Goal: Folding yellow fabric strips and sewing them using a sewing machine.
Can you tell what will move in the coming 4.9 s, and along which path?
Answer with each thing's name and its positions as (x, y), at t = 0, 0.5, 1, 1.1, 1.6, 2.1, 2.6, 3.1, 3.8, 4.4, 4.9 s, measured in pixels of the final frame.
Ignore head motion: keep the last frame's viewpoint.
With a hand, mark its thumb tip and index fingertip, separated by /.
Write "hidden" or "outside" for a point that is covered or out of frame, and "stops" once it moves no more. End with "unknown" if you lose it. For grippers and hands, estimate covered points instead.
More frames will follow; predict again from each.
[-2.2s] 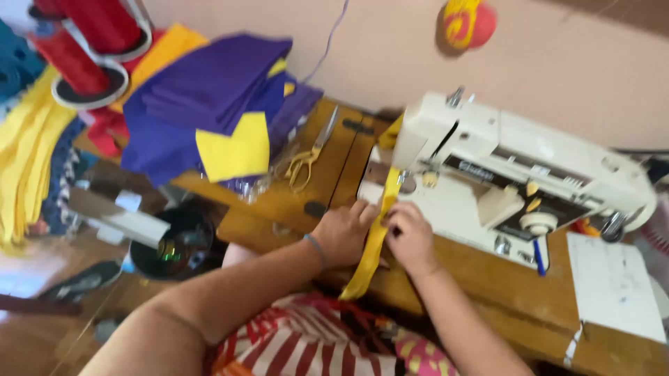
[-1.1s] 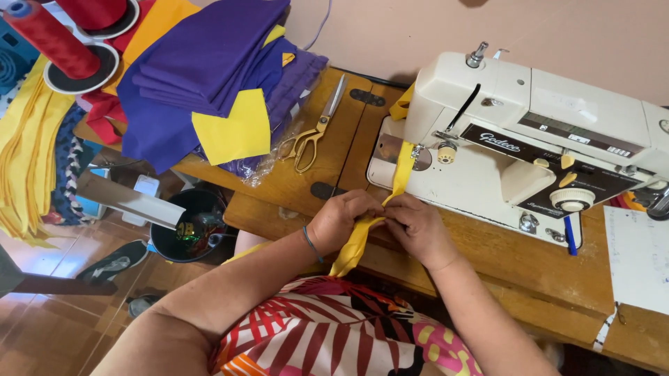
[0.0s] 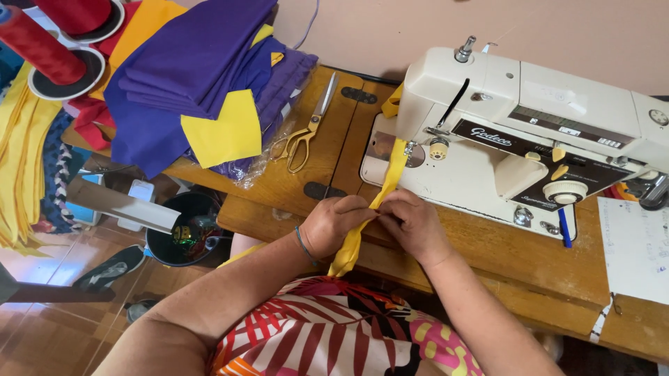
yellow fabric strip: (373, 208) (374, 205) (379, 199) (378, 199) (380, 199) (379, 201) (381, 212) (379, 225) (378, 216) (380, 211) (382, 209)
left hand: (366, 217)/(373, 213) (367, 215)/(373, 213) (379, 228)/(385, 219) (379, 227)/(384, 218) (384, 226)/(386, 219) (383, 229)/(387, 220) (367, 245)/(383, 244) (402, 210)/(404, 178) (388, 231)/(396, 188) (386, 238)/(394, 191) (389, 232)/(398, 187)
right hand: (378, 213)/(376, 211) (378, 212)/(375, 213) (387, 199)/(383, 193) (389, 198)/(383, 195) (386, 197)/(385, 197) (384, 204)/(384, 206) (378, 242)/(378, 236) (382, 246)/(378, 239) (377, 244)/(377, 242) (442, 237)/(442, 226) (452, 232)/(452, 222)

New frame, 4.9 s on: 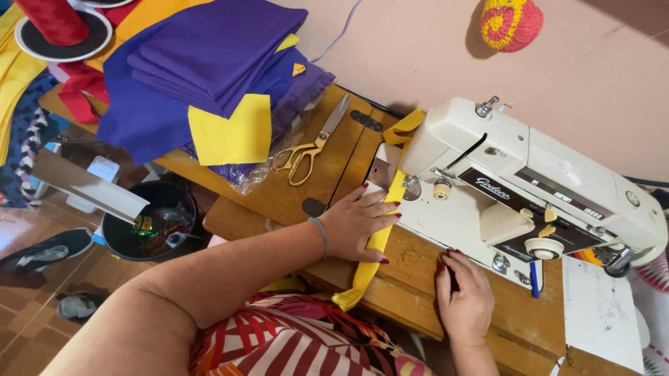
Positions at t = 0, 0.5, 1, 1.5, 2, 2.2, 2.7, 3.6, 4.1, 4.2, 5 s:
yellow fabric strip: (380, 236) (382, 231) (384, 224) (384, 219) (380, 230) (380, 230) (381, 227) (383, 222) (388, 218) (388, 217) (392, 242)
left hand: (384, 260)/(398, 216) (387, 253)/(400, 210) (392, 243)/(399, 197) (394, 235)/(398, 190) (394, 224)/(398, 183) (396, 223)/(400, 181) (398, 217)/(401, 173) (406, 201)/(409, 177) (415, 197)/(418, 169) (412, 195)/(419, 166) (380, 237)/(344, 262)
right hand: (445, 269)/(445, 259) (444, 269)/(443, 260) (444, 268)/(441, 260) (443, 269)/(441, 260) (442, 268)/(441, 260) (443, 269)/(441, 260) (442, 268)/(441, 260) (442, 268)/(443, 260) (445, 269)/(445, 264) (447, 271)/(445, 264) (432, 302)/(438, 305)

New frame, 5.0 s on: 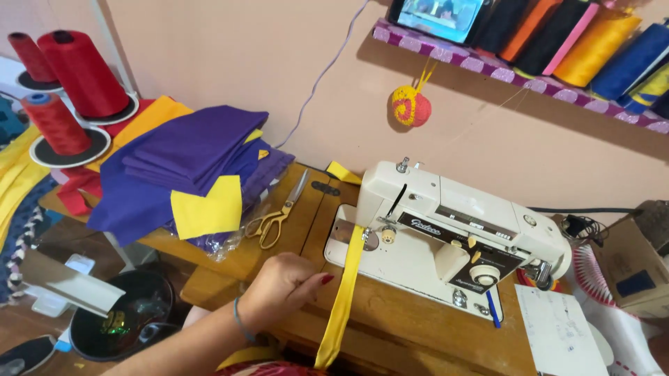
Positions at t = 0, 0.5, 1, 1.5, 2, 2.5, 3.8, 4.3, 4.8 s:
yellow fabric strip: (350, 272) (350, 272) (350, 272) (327, 293) (328, 286) (333, 287) (337, 282) stops
left hand: (329, 275)/(305, 304) outside (319, 317)/(315, 310) (333, 327)/(318, 301) (331, 301)/(327, 291) (342, 311)/(337, 295) (325, 288)/(341, 282) (339, 311)/(338, 283) (334, 302)/(340, 297)
right hand: (389, 335)/(393, 335) (377, 320)/(375, 304) (359, 310)/(350, 301) (339, 292)/(337, 288) (336, 296)/(333, 293) (334, 300)/(340, 298) (337, 295)/(337, 291) (340, 294)/(334, 292) (341, 302)/(342, 296)

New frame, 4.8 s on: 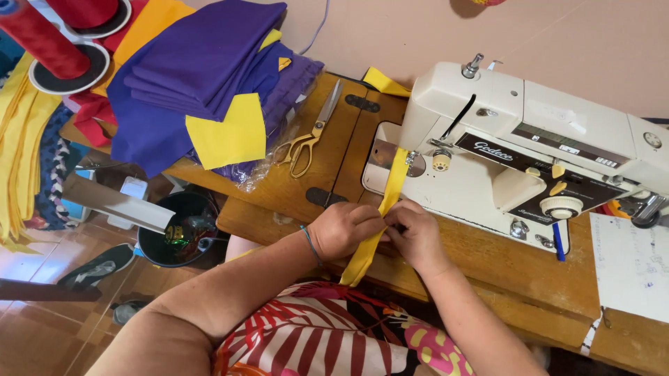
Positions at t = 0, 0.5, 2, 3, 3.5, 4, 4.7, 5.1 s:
yellow fabric strip: (384, 213) (375, 212) (381, 211) (382, 212) (383, 219) (380, 229) (382, 220) (385, 214)
left hand: (376, 230)/(383, 225) (366, 226)/(377, 220) (381, 239)/(383, 234) (380, 240)/(382, 235) (372, 237)/(383, 226) (399, 220)/(405, 188) (390, 239)/(393, 194) (393, 235)/(397, 189)
right hand: (384, 227)/(384, 222) (377, 220)/(375, 214) (390, 214)/(387, 201) (390, 205)/(385, 204) (384, 239)/(382, 238) (380, 251)/(380, 247) (461, 254)/(466, 237) (466, 252)/(469, 235)

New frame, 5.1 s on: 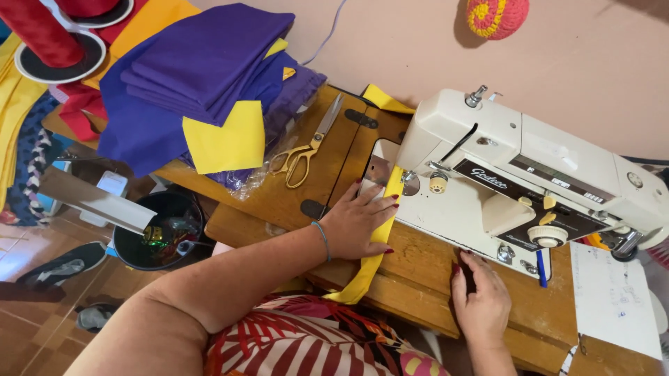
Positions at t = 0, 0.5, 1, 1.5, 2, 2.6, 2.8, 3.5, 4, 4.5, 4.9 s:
yellow fabric strip: (383, 230) (384, 223) (385, 218) (380, 230) (380, 223) (384, 220) (383, 221) (384, 218) (387, 221) (401, 246) (384, 242)
left hand: (390, 251)/(396, 205) (393, 240)/(398, 198) (395, 230)/(397, 186) (397, 220)/(397, 179) (398, 212)/(400, 169) (403, 204)/(407, 160) (403, 199)/(409, 164) (406, 189)/(414, 160) (396, 208)/(401, 161) (286, 255)/(361, 275) (389, 263)/(374, 261)
right hand: (460, 272)/(464, 256) (459, 272)/(461, 256) (458, 270)/(458, 256) (458, 269)/(456, 256) (458, 269)/(456, 257) (459, 270)/(457, 258) (459, 270)/(456, 257) (460, 269)/(458, 258) (456, 290)/(451, 273) (413, 284)/(424, 294) (385, 276)/(378, 251)

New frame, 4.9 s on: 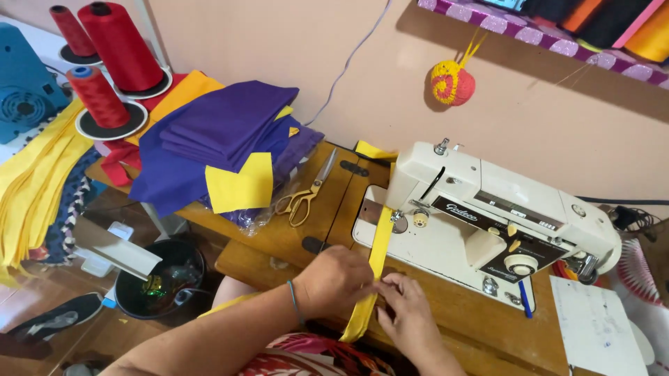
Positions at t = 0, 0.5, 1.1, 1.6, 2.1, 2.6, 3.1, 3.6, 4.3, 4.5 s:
yellow fabric strip: (375, 266) (369, 281) (372, 263) (374, 258) stops
left hand: (380, 287)/(368, 286) (370, 277)/(380, 258) (375, 296)/(370, 269) (374, 280)/(366, 273) (364, 273)/(365, 272) (359, 268)/(368, 265) (359, 262)/(366, 262) (357, 263)/(368, 262) (368, 273)/(371, 266) (366, 273)/(372, 268)
right hand: (380, 309)/(372, 284) (359, 316)/(363, 296) (366, 273)/(366, 262) (368, 270)/(368, 268) (369, 270)/(369, 268) (366, 268)/(368, 262) (369, 263)/(370, 262) (369, 262)/(370, 261) (368, 269)/(374, 270) (369, 270)/(372, 269)

